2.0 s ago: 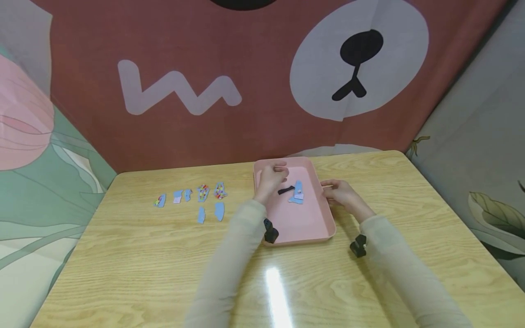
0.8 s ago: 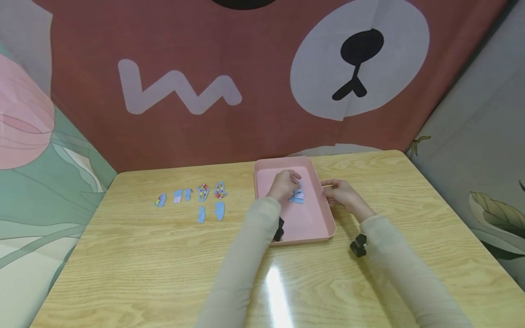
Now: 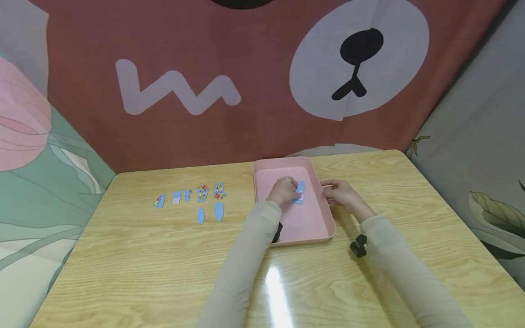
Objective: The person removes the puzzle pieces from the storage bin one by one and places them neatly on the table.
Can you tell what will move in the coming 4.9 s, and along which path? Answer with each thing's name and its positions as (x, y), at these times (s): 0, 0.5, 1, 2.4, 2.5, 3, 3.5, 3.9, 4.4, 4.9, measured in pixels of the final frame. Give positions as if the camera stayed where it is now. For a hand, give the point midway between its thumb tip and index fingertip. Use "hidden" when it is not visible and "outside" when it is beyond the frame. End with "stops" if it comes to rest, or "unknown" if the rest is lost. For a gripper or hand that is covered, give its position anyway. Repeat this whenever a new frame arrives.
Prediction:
blue puzzle piece with pink end: (300, 190) (301, 189) (300, 182) (261, 181) (256, 183) (226, 190) (195, 201) (187, 210) (185, 216) (187, 218)
left hand: (302, 192) (301, 193) (302, 186) (264, 175) (258, 176) (225, 182) (195, 193) (188, 201) (186, 209) (188, 211)

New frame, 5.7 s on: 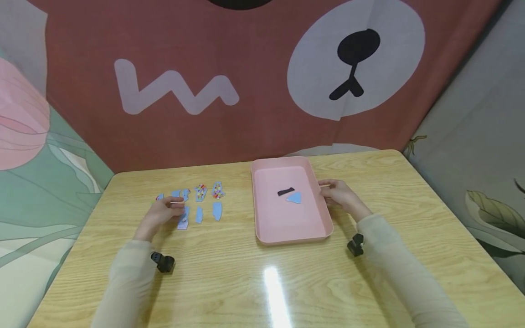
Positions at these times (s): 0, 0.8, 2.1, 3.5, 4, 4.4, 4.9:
blue triangular puzzle piece: (294, 199) (294, 199) (294, 199) (297, 198) (297, 200) (298, 197) (294, 185)
left hand: (186, 206) (249, 182) (295, 174) (297, 198) (297, 201) (297, 197) (295, 184)

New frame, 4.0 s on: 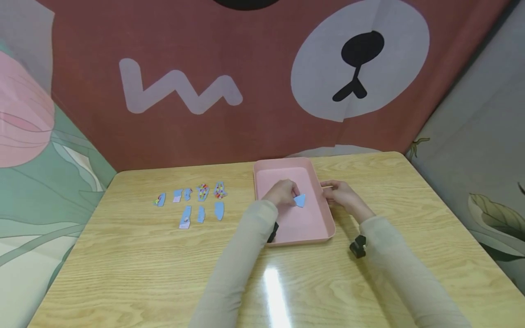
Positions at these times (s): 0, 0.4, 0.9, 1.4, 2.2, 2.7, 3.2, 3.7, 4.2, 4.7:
blue triangular puzzle piece: (299, 200) (300, 198) (296, 186) (277, 181) (241, 186) (210, 194) (184, 203) (173, 211) stops
left hand: (299, 202) (299, 197) (297, 185) (279, 178) (243, 182) (211, 192) (185, 201) (173, 207) (172, 211) (171, 212)

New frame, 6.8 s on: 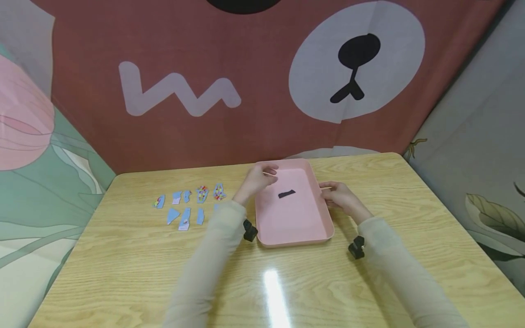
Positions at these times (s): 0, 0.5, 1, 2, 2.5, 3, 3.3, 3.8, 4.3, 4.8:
narrow blue puzzle piece with black back: (286, 193) (286, 193) (286, 193) (286, 191) (288, 197) (289, 198) (290, 197) (291, 186) (278, 179) (254, 182)
left hand: (280, 173) (291, 177) (294, 186) (291, 194) (291, 196) (293, 199) (294, 199) (296, 186) (283, 176) (256, 175)

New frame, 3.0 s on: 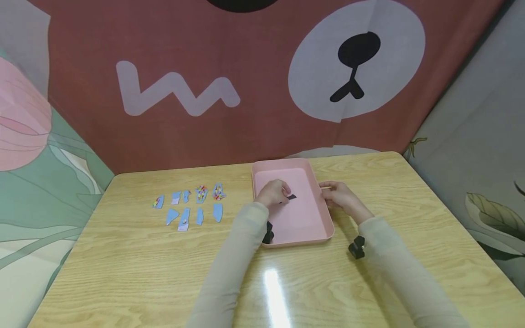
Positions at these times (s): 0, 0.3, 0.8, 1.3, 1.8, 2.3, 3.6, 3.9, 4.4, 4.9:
narrow blue puzzle piece with black back: (289, 198) (290, 197) (291, 186) (277, 179) (253, 181) (233, 185) (163, 207) (157, 213) (156, 219) (158, 218)
left hand: (292, 199) (294, 199) (295, 186) (283, 176) (255, 175) (235, 179) (164, 201) (158, 208) (156, 215) (158, 217)

